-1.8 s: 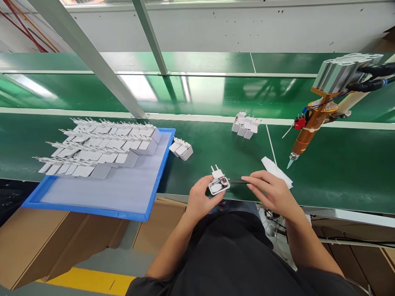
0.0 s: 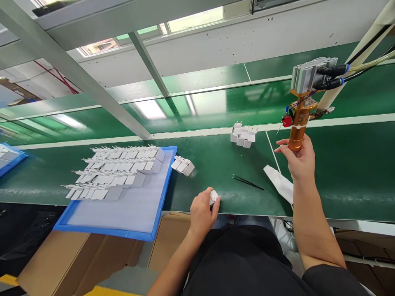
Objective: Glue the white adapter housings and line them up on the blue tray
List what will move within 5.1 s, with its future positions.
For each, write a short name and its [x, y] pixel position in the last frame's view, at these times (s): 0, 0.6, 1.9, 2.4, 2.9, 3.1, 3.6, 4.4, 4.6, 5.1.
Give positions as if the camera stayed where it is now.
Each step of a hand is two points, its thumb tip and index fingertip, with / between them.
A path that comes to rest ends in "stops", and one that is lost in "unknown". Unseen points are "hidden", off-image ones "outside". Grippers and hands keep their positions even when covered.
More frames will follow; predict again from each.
orange glue dispenser: [302, 115] [298, 117] hidden [295, 119] [296, 115] [296, 116] [294, 119] [279, 132] [254, 142] [227, 148]
white adapter housing: [213, 197] [188, 167] hidden hidden hidden hidden hidden hidden hidden hidden
row of white adapters: [183, 166] [180, 165] [121, 196] [116, 196] [116, 196] [116, 196] [116, 196] hidden hidden hidden
white adapter housing: [236, 134] [236, 134] [236, 134] [236, 134] [236, 134] [236, 134] [227, 134] [214, 193] [219, 193] [220, 198]
left hand: [216, 197]/[213, 191] [196, 169]/[183, 155] [144, 192]/[109, 184] [137, 196]/[97, 208] unknown

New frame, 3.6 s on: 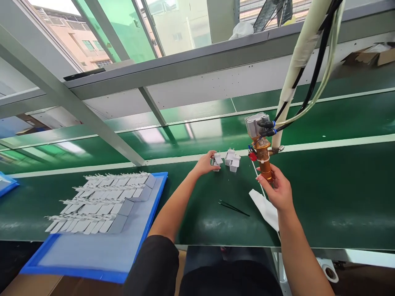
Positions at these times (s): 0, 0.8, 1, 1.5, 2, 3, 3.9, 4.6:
orange glue dispenser: [262, 150] [252, 159] [232, 168] [211, 172] [213, 172] [210, 174] [232, 166] [241, 166]
white adapter housing: [217, 160] [202, 222] [207, 223] [206, 228] [206, 229] [215, 228] [196, 218] [197, 221]
left hand: [220, 170]/[219, 154] [198, 224]/[198, 210] [212, 230]/[208, 217] [212, 234]/[210, 218] [213, 236]/[211, 219] [229, 230]/[219, 215] [202, 214]/[205, 205] [205, 221]/[203, 213]
right hand: [259, 177]/[261, 166] [241, 187]/[248, 175] [214, 198]/[225, 188] [185, 204]/[201, 198] [192, 202]/[201, 198] [184, 213]/[197, 199] [211, 193]/[223, 185] [221, 192]/[232, 185]

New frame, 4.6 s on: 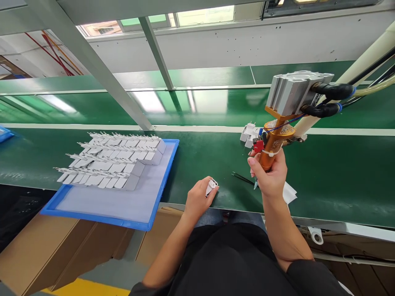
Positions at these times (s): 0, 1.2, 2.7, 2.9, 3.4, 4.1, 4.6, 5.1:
orange glue dispenser: [276, 134] [301, 148] [282, 135] [268, 134] [248, 138] [252, 136] [254, 136] [264, 134]
white adapter housing: [211, 187] [196, 147] stops
white adapter housing: [246, 134] [246, 131] [212, 187] [217, 187] [220, 193] [224, 194] [228, 194] [213, 191]
left hand: [215, 188]/[213, 181] [241, 142]/[242, 118] [215, 192]/[213, 183] [221, 194]/[218, 182] [228, 198]/[225, 186] [232, 199]/[229, 190] [243, 197]/[232, 183] [220, 193]/[218, 189]
right hand: [248, 160]/[259, 155] [287, 169]/[290, 167] [258, 162]/[265, 156] [237, 166]/[248, 155] [216, 165]/[230, 159] [211, 171]/[231, 160] [215, 171]/[229, 164] [228, 165]/[239, 157]

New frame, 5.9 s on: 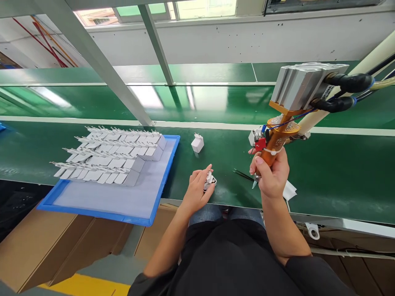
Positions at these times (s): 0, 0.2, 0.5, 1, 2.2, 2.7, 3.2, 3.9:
orange glue dispenser: [281, 131] [282, 131] [283, 134] [289, 136] [305, 148] [298, 142] [289, 138] [256, 134]
white adapter housing: [210, 180] [211, 182] [211, 182] [213, 181] [205, 146] stops
white adapter housing: [254, 137] [254, 137] [254, 137] [254, 137] [254, 133] [212, 184] [218, 181] [225, 188]
left hand: [211, 183]/[213, 167] [213, 183]/[215, 172] [215, 180]/[212, 175] [216, 181]/[212, 174] [253, 144]/[250, 124] [214, 195]/[214, 172] [219, 186]/[214, 177] [230, 195]/[228, 185]
right hand: [255, 157]/[261, 154] [257, 157]/[262, 153] [259, 159]/[264, 155] [263, 161]/[270, 156] [284, 170]/[288, 168] [273, 169]/[278, 161] [262, 167]/[267, 158] [225, 160]/[237, 156]

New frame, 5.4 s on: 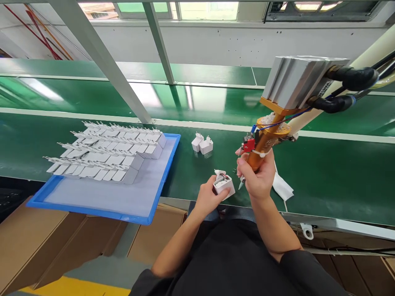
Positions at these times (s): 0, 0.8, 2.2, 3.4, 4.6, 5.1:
orange glue dispenser: [270, 132] [283, 135] [285, 140] [291, 144] [292, 144] hidden
white adapter housing: [197, 143] [197, 143] [195, 142] [145, 183] [132, 166] hidden
white adapter housing: [206, 146] [206, 146] [204, 144] [155, 185] [143, 166] hidden
white adapter housing: [223, 184] [213, 177] [211, 147] [166, 187] [154, 166] hidden
left hand: [228, 189]/[224, 184] [214, 179]/[218, 169] [213, 151]/[207, 131] [164, 184]/[130, 168] [171, 165]/[168, 162] [163, 170]/[159, 164]
right hand: [238, 160]/[248, 152] [248, 159]/[260, 152] [259, 162]/[266, 157] [269, 165]/[277, 162] [269, 166]/[277, 162] unknown

